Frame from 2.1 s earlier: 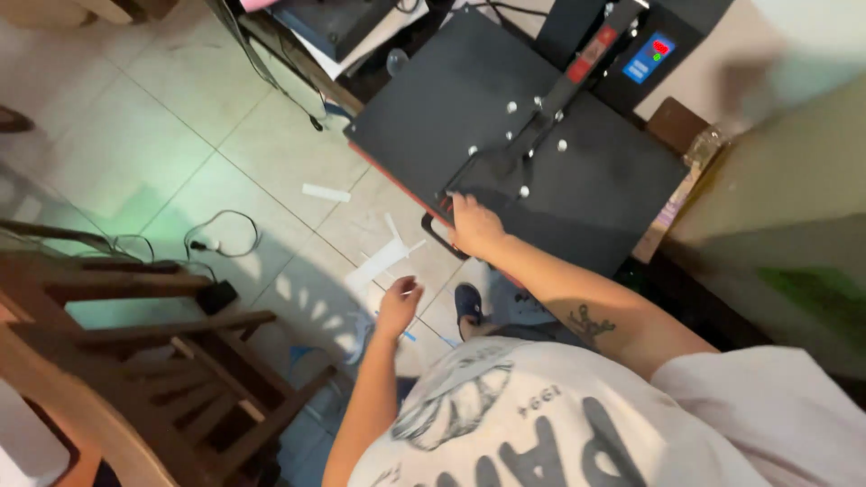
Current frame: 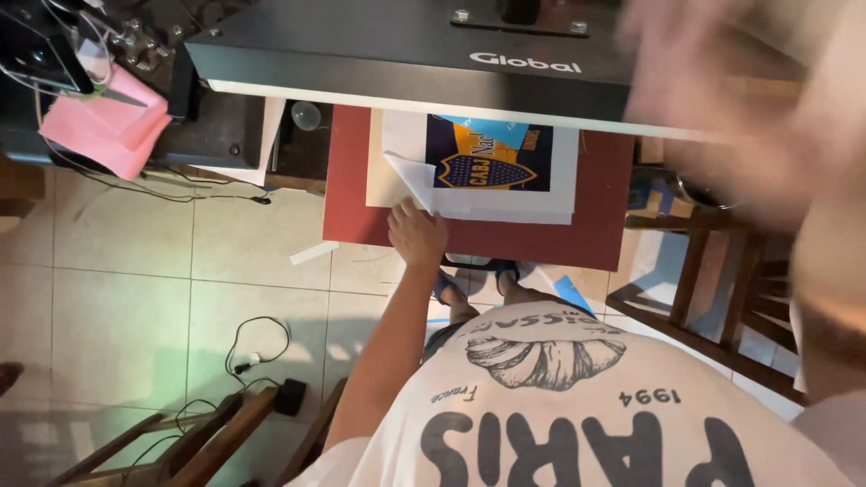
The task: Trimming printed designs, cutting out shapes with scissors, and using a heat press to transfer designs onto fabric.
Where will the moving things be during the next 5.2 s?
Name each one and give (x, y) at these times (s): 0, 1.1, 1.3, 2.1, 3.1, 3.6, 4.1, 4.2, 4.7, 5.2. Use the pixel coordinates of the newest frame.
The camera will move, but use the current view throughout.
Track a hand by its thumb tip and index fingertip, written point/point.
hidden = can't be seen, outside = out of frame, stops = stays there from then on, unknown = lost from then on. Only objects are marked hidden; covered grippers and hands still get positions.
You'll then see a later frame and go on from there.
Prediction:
white fabric with navy and yellow crest print: (480, 165) (440, 200) (437, 199) (441, 197) (672, 317) outside outside outside outside outside
blue-backed transfer paper: (492, 133) (488, 128) (484, 124) (552, 151) hidden hidden hidden hidden hidden hidden
beige protective sheet: hidden (543, 212) (543, 212) (543, 212) (543, 212) (543, 212) (543, 212) (543, 212) (501, 213) (505, 216)
left hand: (438, 220)/(413, 206) (364, 270)/(362, 269) (363, 267)/(359, 264) (380, 229)/(378, 221) (805, 391)/(825, 391) outside unknown

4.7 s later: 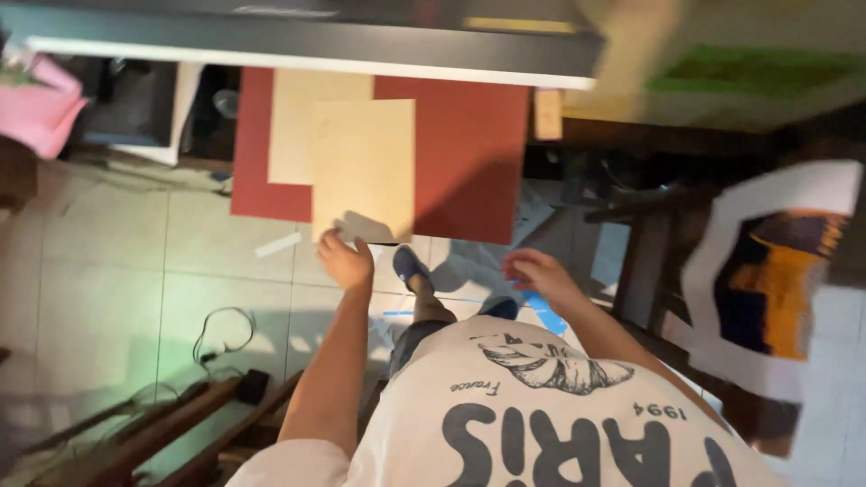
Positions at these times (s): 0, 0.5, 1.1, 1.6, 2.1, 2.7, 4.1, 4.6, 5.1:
beige protective sheet: (364, 169) (379, 176) (406, 148) (405, 150) (407, 152) (425, 141) hidden hidden hidden
beige protective sheet: (298, 124) (298, 124) (328, 150) (330, 150) (324, 151) (321, 141) hidden hidden hidden
left hand: (361, 242)/(341, 232) (349, 230)/(349, 228) (299, 182)/(268, 177) (290, 175)/(288, 168) (289, 179)/(277, 178) (380, 321)/(366, 317) unknown
right hand: (515, 265)/(507, 258) (431, 228)/(443, 228) (452, 184)/(462, 188) (452, 186)/(460, 195) (453, 185)/(471, 183) (467, 255)/(458, 269) unknown

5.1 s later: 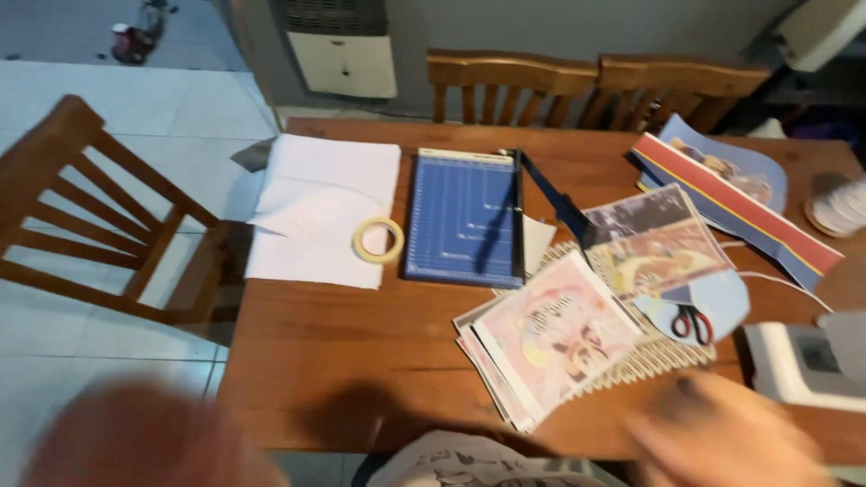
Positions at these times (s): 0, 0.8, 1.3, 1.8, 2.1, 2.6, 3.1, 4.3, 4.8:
roll of masking tape: (377, 241) (381, 235) (438, 216) stops
small blank white fabric piece: (314, 211) (331, 214) (323, 237) (379, 327) (357, 330) stops
stack of printed blue-backed transfer sheets: (552, 335) (552, 335) (552, 335) (548, 331) (559, 326) (563, 334) (573, 323) (590, 331) (559, 333)
right hand: (581, 375)/(574, 359) (376, 250)/(383, 251) (429, 234)/(441, 222) (597, 329)/(622, 324) (597, 335)/(624, 325) (588, 339)/(590, 329) (566, 363)/(567, 343) (546, 373)/(563, 361) (576, 366)/(569, 363)

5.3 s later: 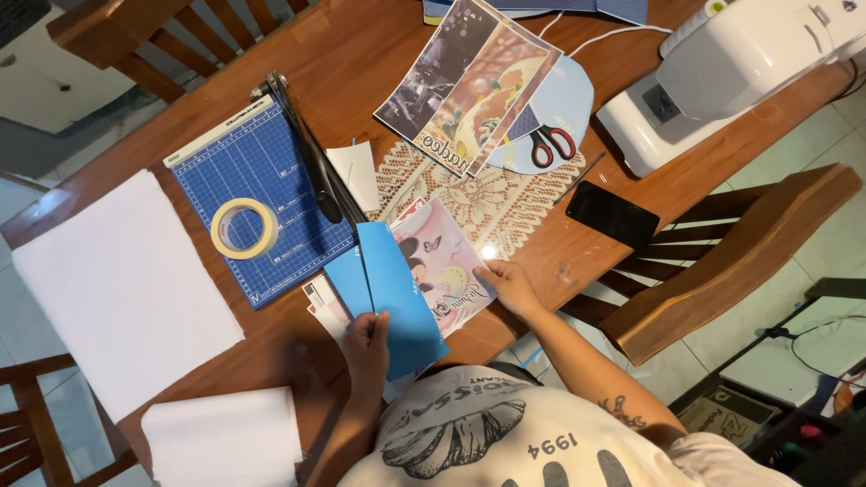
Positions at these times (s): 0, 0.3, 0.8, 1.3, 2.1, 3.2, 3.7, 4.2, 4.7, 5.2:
stack of printed blue-backed transfer sheets: (379, 304) (356, 318) (370, 330) (330, 420) (330, 420) (330, 420) (330, 420) (330, 420) hidden hidden
pink Minnie Mouse printed sheet: (440, 268) (444, 267) (590, 191) (473, 239) (394, 282) (354, 289) (324, 298) (292, 308) (340, 398) outside
red and black scissors: (547, 141) (547, 141) (547, 141) (547, 141) (547, 141) (547, 141) (541, 147) (579, 240) outside outside
left hand: (382, 309)/(385, 332) (359, 328)/(350, 358) (471, 272)/(453, 264) (356, 301)/(373, 297) (330, 348)/(348, 352) (363, 380)/(375, 357) unknown
right hand: (474, 269)/(470, 271) (508, 255)/(502, 261) (687, 237)/(687, 231) (577, 250)/(573, 240) (499, 270)/(496, 275) (455, 283)/(455, 285) (544, 153)/(559, 144) (575, 283)/(587, 282) outside outside

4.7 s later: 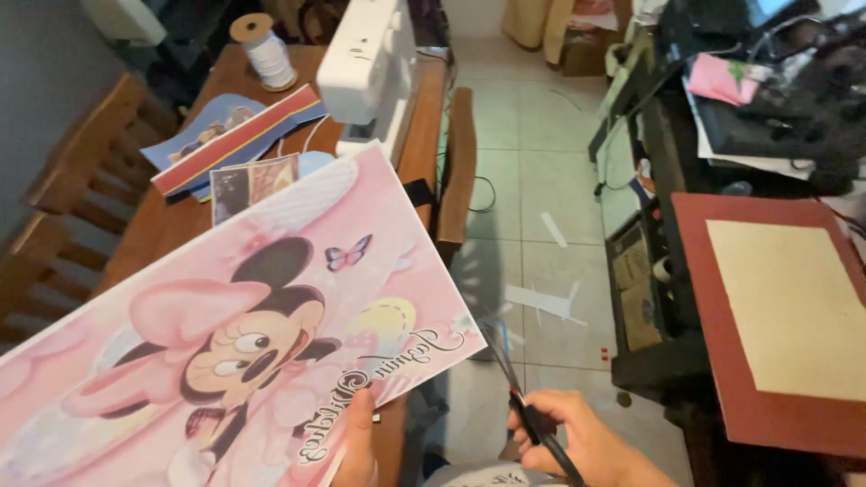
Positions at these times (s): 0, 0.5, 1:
pink Minnie Mouse printed sheet: (244, 345) (363, 330) (388, 339)
red and black scissors: (520, 403) (679, 418) (713, 414)
left hand: (364, 393)/(318, 371) (476, 398)/(439, 376) (515, 409)/(481, 375)
right hand: (520, 447)/(513, 426) (635, 462)/(626, 435) (663, 457)/(657, 436)

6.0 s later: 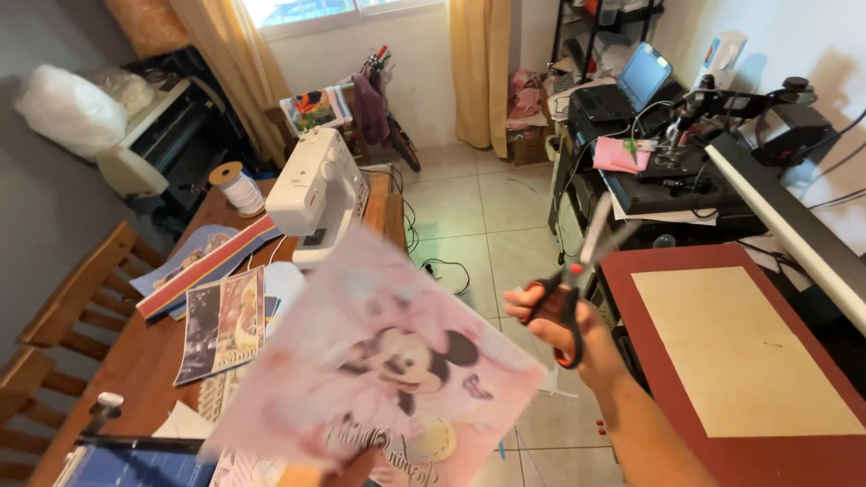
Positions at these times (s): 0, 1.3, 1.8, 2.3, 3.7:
pink Minnie Mouse printed sheet: (386, 372) (194, 392) (204, 399) (210, 395) (211, 399)
red and black scissors: (571, 281) (481, 422) stops
left hand: (374, 453)/(372, 421) (292, 421)/(338, 416) (304, 429)/(324, 417) (306, 451)/(291, 432) (345, 481)/(352, 450)
right hand: (528, 330)/(523, 302) (478, 480)/(473, 459) (472, 476)/(471, 454) (475, 482)/(475, 457) (472, 484)/(475, 457)

